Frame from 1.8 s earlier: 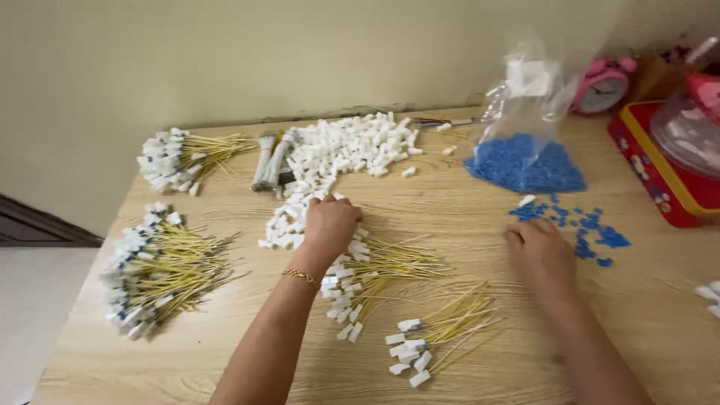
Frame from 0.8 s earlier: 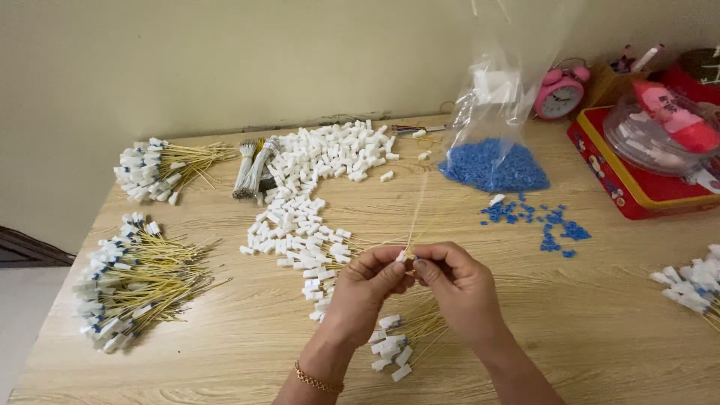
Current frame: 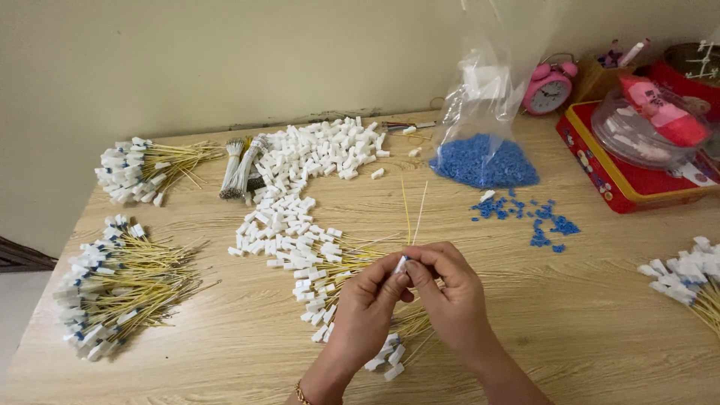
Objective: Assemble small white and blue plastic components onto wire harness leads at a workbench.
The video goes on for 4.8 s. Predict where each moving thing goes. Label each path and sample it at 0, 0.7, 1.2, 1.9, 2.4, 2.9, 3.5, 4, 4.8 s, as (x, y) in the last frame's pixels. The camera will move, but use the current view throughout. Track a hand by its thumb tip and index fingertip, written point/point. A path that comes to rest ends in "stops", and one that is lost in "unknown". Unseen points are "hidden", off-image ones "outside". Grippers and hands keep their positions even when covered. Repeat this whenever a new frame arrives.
white connector with wire leads: (402, 264) (389, 278) (385, 316) (385, 316) hidden hidden hidden hidden hidden
white connector with wire leads: hidden hidden hidden hidden (395, 268) (396, 268) (386, 299) (379, 304) (379, 304)
small blue plastic clip: (405, 259) (396, 277) (396, 316) (396, 316) hidden hidden hidden hidden hidden
small blue plastic clip: hidden hidden hidden (454, 251) (398, 265) (399, 265) hidden hidden hidden
left hand: (406, 276)/(413, 257) (391, 284)/(392, 272) (339, 243)/(343, 231) (348, 225)/(343, 221) (393, 278)/(400, 263) (395, 279)/(401, 266) (387, 309)/(384, 296) (331, 240)/(334, 231) (336, 238)/(337, 226)
right hand: (412, 266)/(406, 254) (452, 243)/(450, 231) (476, 218)/(482, 214) (458, 257)/(453, 250) (404, 270)/(401, 264) (406, 276)/(397, 265) (452, 225)/(455, 216) (466, 207)/(471, 208) (427, 267)/(418, 258)

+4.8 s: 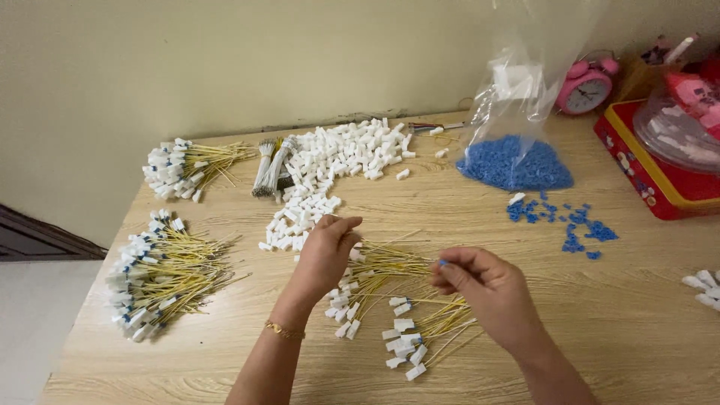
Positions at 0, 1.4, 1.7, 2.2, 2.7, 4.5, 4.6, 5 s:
white connector with wire leads: hidden (414, 271) (414, 269) (410, 273) (403, 302) hidden hidden hidden
small bunch of wired connectors with blue clips: (425, 333) (425, 333) (425, 333) (425, 333) (420, 331) outside outside hidden
small blue plastic clip: (442, 263) (417, 267) (416, 266) (412, 271) hidden hidden hidden hidden
left hand: (358, 237)/(360, 226) (414, 284)/(424, 266) (411, 284)/(420, 266) (405, 282)/(414, 267) (397, 317)/(404, 302) unknown
right hand: (448, 269)/(440, 260) (425, 272)/(419, 265) (424, 275)/(418, 265) (424, 285)/(416, 270) (444, 371)/(427, 295) outside outside (501, 368)/(495, 336)

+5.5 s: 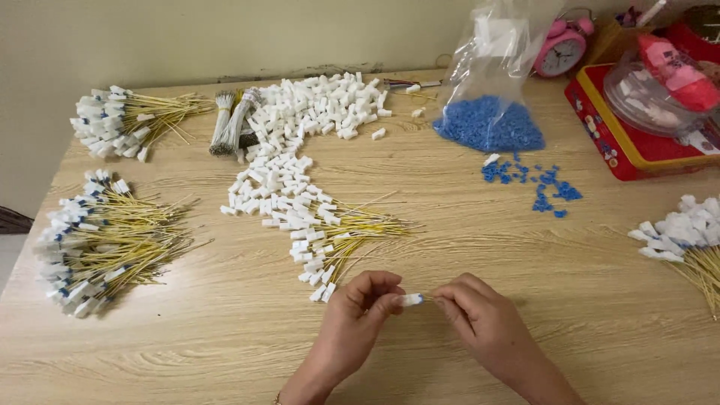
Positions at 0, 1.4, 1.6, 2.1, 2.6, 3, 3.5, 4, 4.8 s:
pile of white connectors with yellow wires: (338, 236) (371, 188) (386, 188) (392, 190) stops
white connector with wire leads: (412, 299) (405, 324) stops
white connector with wire leads: hidden hidden hidden hidden (389, 181) (390, 235) (390, 225) (382, 226) (389, 237)
left hand: (397, 297)/(399, 284) (398, 242)/(373, 191) (398, 219)/(380, 173) (392, 185)/(399, 178) (391, 187)/(389, 177) (389, 238)/(386, 232) (387, 236)/(390, 226) (378, 234)/(383, 225) (388, 246)/(392, 236)
right hand: (440, 306)/(439, 297) (396, 217)/(394, 183) (431, 206)/(431, 176) (578, 212)/(572, 204) (528, 187)/(527, 179) (484, 161)/(493, 153) (402, 138)/(409, 135) (555, 202)/(552, 193) (533, 214)/(536, 213)

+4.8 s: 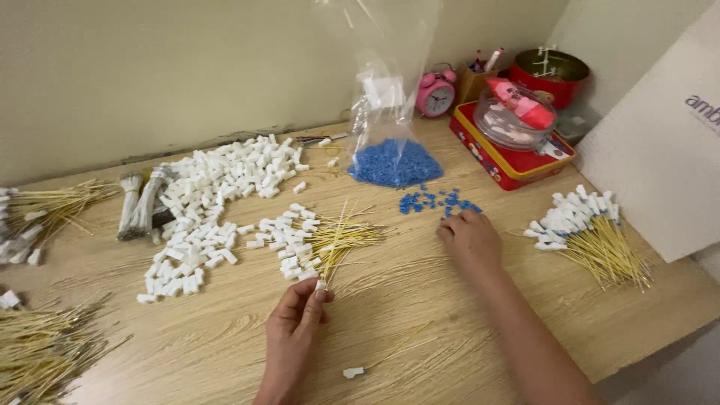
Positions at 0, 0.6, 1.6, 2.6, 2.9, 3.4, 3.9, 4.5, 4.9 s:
white connector with wire leads: (321, 286) (332, 289) (336, 296) (339, 297) (338, 293) (334, 295) (334, 345) stops
small blue plastic clip: hidden (342, 298) (338, 293) (342, 292) (341, 293) (334, 294) (338, 316) (343, 342) (343, 342)
left hand: (319, 295)/(323, 284) (331, 299)/(332, 285) (336, 304)/(341, 295) (341, 305)/(343, 295) (334, 301)/(340, 294) (333, 302)/(336, 296) (329, 324)/(325, 309) (292, 286)/(288, 275) (294, 288)/(291, 275)
right hand: (440, 230)/(443, 228) (351, 298)/(350, 293) (344, 304)/(336, 292) (349, 293)/(343, 291) (345, 303)/(337, 292) (345, 311)/(334, 289) (473, 232)/(478, 227) (450, 243)/(454, 237) (441, 242)/(444, 238)

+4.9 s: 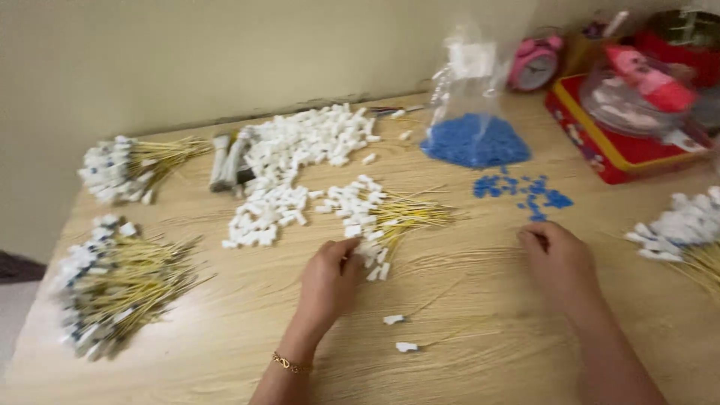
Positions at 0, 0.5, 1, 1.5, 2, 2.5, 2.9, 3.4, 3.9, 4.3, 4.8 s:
white connector with wire leads: (360, 246) (380, 268) (396, 290) (398, 286) (400, 287) (402, 327) stops
white connector with wire leads: hidden hidden hidden hidden hidden hidden hidden hidden (355, 235) (385, 273) (399, 282)
small blue plastic clip: hidden hidden hidden hidden hidden hidden hidden hidden (460, 249) (395, 274) (403, 278)
left hand: (359, 255)/(357, 243) (372, 275)/(379, 268) (399, 302)/(399, 280) (402, 298)/(402, 276) (403, 296)/(403, 280) (385, 299)/(386, 288) (377, 273)/(368, 262) (363, 248)/(351, 238) (354, 239)/(351, 229) (383, 281)/(389, 276) (401, 293)/(403, 283)
right hand: (521, 235)/(525, 231) (418, 288)/(412, 281) (407, 291)/(404, 285) (412, 288)/(407, 278) (418, 292)/(411, 283) (526, 215)/(534, 209) (526, 216)/(537, 214) (521, 213)/(532, 212) (467, 255)/(460, 244) (409, 284)/(405, 276) (411, 284)/(403, 277)

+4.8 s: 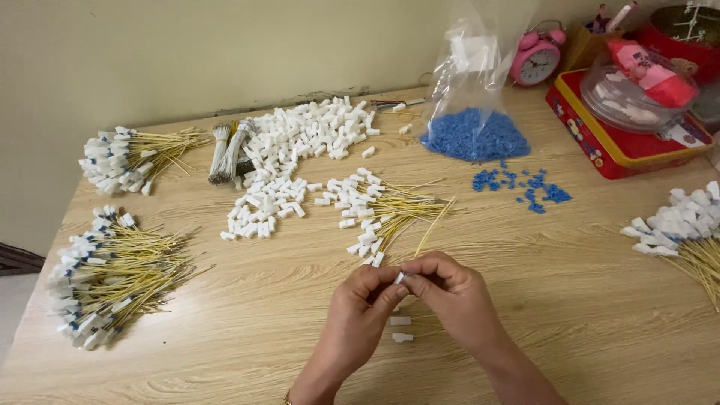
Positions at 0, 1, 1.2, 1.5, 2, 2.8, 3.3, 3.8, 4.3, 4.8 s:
white connector with wire leads: (399, 278) (403, 274) (403, 277) (385, 296) stops
white connector with wire leads: hidden hidden hidden hidden (348, 228) (381, 284) (394, 273) (398, 277) (399, 276) (405, 283)
left hand: (401, 289)/(403, 278) (402, 281)/(407, 272) (403, 285)/(407, 276) (375, 268)/(372, 260) (348, 233)/(343, 224) (388, 291)/(386, 279) (401, 284)/(398, 265) (406, 287)/(402, 270) (404, 286)/(402, 268) (410, 293)/(410, 278)
right hand: (411, 279)/(403, 272) (411, 289)/(403, 269) (418, 289)/(409, 271) (511, 234)/(512, 218) (551, 218)/(556, 212) (535, 220)/(543, 217) (452, 271)/(442, 263) (412, 276)/(408, 272) (414, 278)/(404, 269) (429, 283)/(419, 278)

